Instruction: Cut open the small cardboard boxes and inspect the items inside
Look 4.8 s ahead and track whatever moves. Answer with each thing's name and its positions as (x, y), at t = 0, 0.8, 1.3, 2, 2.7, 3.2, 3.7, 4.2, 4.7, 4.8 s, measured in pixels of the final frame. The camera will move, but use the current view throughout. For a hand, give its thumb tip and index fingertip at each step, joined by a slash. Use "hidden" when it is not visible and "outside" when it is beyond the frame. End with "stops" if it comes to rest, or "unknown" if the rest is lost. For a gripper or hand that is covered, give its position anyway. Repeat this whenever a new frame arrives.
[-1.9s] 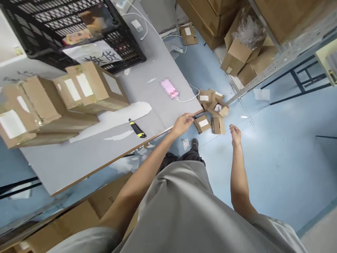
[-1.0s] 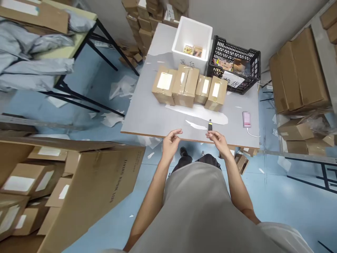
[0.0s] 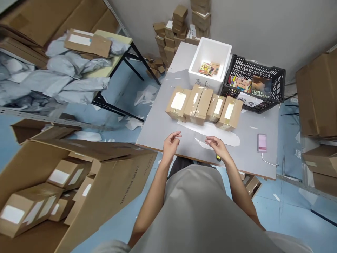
small cardboard box with white labels: (179, 103) (180, 103) (177, 107) (174, 143) (182, 138) (187, 142) stops
left hand: (178, 140)/(180, 132) (184, 117)/(170, 103) (178, 123)/(167, 107) (159, 159)/(164, 140) (173, 149)/(164, 133) (181, 151)/(169, 134) (185, 143)/(171, 132) (182, 144)/(171, 134) (165, 140)/(164, 144) (165, 141)/(166, 144)
right hand: (206, 140)/(205, 139) (196, 132)/(197, 131) (187, 132)/(190, 132) (185, 136)/(186, 135) (192, 144)/(196, 143) (198, 147)/(201, 150) (195, 146)/(202, 148) (195, 145)/(201, 148) (200, 145)/(203, 149) (201, 146)/(203, 149)

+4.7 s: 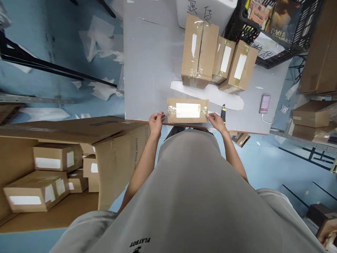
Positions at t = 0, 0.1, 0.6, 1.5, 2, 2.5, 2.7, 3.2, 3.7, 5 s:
left hand: (161, 110)/(161, 115) (162, 112)/(163, 115) (171, 119)/(170, 114) (167, 111)/(171, 114) (161, 105)/(168, 109) (161, 108)/(167, 108) (163, 108)/(168, 108) (162, 107)/(170, 109) (159, 110)/(169, 110) (152, 108)/(163, 109)
right hand: (205, 114)/(207, 117) (206, 115)/(207, 117) (206, 120)/(205, 116) (208, 119)/(207, 118) (207, 119)/(207, 114) (201, 119)/(205, 112) (207, 117)/(210, 112) (199, 120)/(200, 112) (200, 119)/(200, 109) (203, 116)/(202, 111)

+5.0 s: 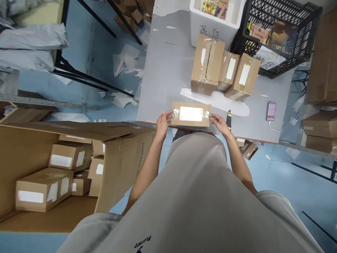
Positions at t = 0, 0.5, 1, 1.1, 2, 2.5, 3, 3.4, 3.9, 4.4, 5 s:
small cardboard box with white labels: (191, 115) (191, 115) (190, 114) (190, 114) (195, 113) (201, 113) (203, 111) (193, 119) (193, 113) (201, 113) (207, 115)
left hand: (162, 108)/(172, 112) (167, 115)/(175, 117) (163, 110)/(173, 115) (165, 111)/(173, 116) (177, 111)/(181, 116) (182, 111)/(185, 116) (192, 112)/(190, 110) (184, 114)/(182, 113) (189, 116)/(181, 108) (196, 114)/(189, 107) (191, 111)/(194, 115)
right hand: (209, 118)/(208, 115) (205, 127)/(204, 117) (204, 119)/(205, 116) (204, 119)/(205, 117) (213, 117)/(211, 113) (214, 116)/(213, 113) (212, 113)/(208, 111) (197, 124)/(199, 120) (194, 118)/(198, 115) (203, 117)/(205, 116) (221, 120)/(223, 114)

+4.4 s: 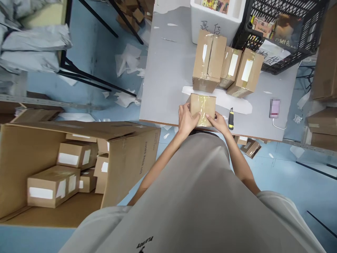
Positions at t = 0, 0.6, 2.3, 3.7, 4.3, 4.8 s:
small cardboard box with white labels: (203, 110) (209, 113) (201, 113) (201, 114) (204, 115) (210, 118)
left hand: (198, 111)/(191, 105) (192, 108)/(196, 113) (184, 111)/(185, 115) (189, 104)/(189, 108) (192, 104)/(190, 110) (195, 105)/(196, 110)
right hand: (205, 115)/(207, 113) (223, 117)/(225, 111) (220, 115)/(219, 112) (220, 112)/(222, 109) (207, 117)/(206, 116) (223, 119)/(225, 117)

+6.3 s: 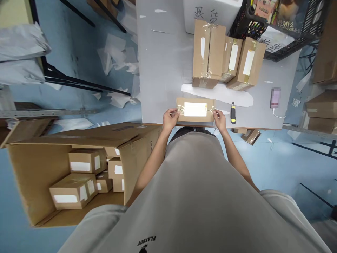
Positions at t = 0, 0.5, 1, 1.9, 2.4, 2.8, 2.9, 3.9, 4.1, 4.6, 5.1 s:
wide taped cardboard box: (209, 53) (209, 53) (209, 53) (210, 52) (187, 46) (168, 48) (168, 57) stops
smallest taped cardboard box: (232, 58) (232, 58) (232, 58) (233, 56) (211, 52) (195, 50) stops
narrow cardboard box with yellowish tape: (249, 64) (249, 64) (249, 64) (250, 62) (230, 56) (217, 56) (216, 52) stops
black and yellow utility knife: (233, 112) (233, 112) (233, 112) (233, 112) (233, 112) (233, 112) (233, 112) (230, 103) (218, 98) (165, 109) (153, 108)
left hand: (179, 112)/(177, 110) (179, 110)/(178, 108) (182, 93)/(179, 87) (198, 64)/(193, 57) (175, 61)/(171, 52) (159, 58)/(155, 51) (158, 63)/(149, 58) (189, 108)/(178, 96) (191, 113)/(184, 99) (189, 118)/(186, 102) (191, 118)/(187, 102)
right hand: (213, 109)/(211, 110) (212, 109)/(211, 110) (229, 106)/(229, 107) (251, 71)/(246, 70) (235, 66)/(234, 63) (225, 64)/(224, 64) (231, 74)/(231, 75) (230, 101)/(231, 100) (225, 92)/(224, 96) (191, 111)/(195, 108) (189, 110)/(192, 108)

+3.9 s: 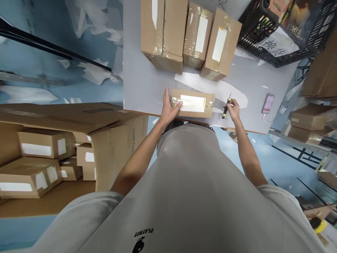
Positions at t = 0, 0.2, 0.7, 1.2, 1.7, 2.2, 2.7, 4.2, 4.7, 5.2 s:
black and yellow utility knife: (226, 107) (225, 102) (183, 106) (186, 106) (186, 105) (202, 107) (229, 109) (217, 103) (203, 107) (179, 106)
left hand: (181, 102)/(169, 87) (183, 109)/(176, 91) (180, 114)/(178, 95) (181, 114)/(179, 95) (181, 113)/(180, 95) (184, 106)/(181, 96) (182, 97)/(177, 95) unknown
right hand: (226, 102)/(226, 100) (222, 92)/(220, 96) (183, 106)/(187, 104) (181, 104)/(184, 103) (185, 105)/(186, 105) (198, 107)/(198, 107) (220, 108)/(217, 108) (218, 101)/(213, 101) (204, 105)/(203, 102) (184, 108)/(183, 99)

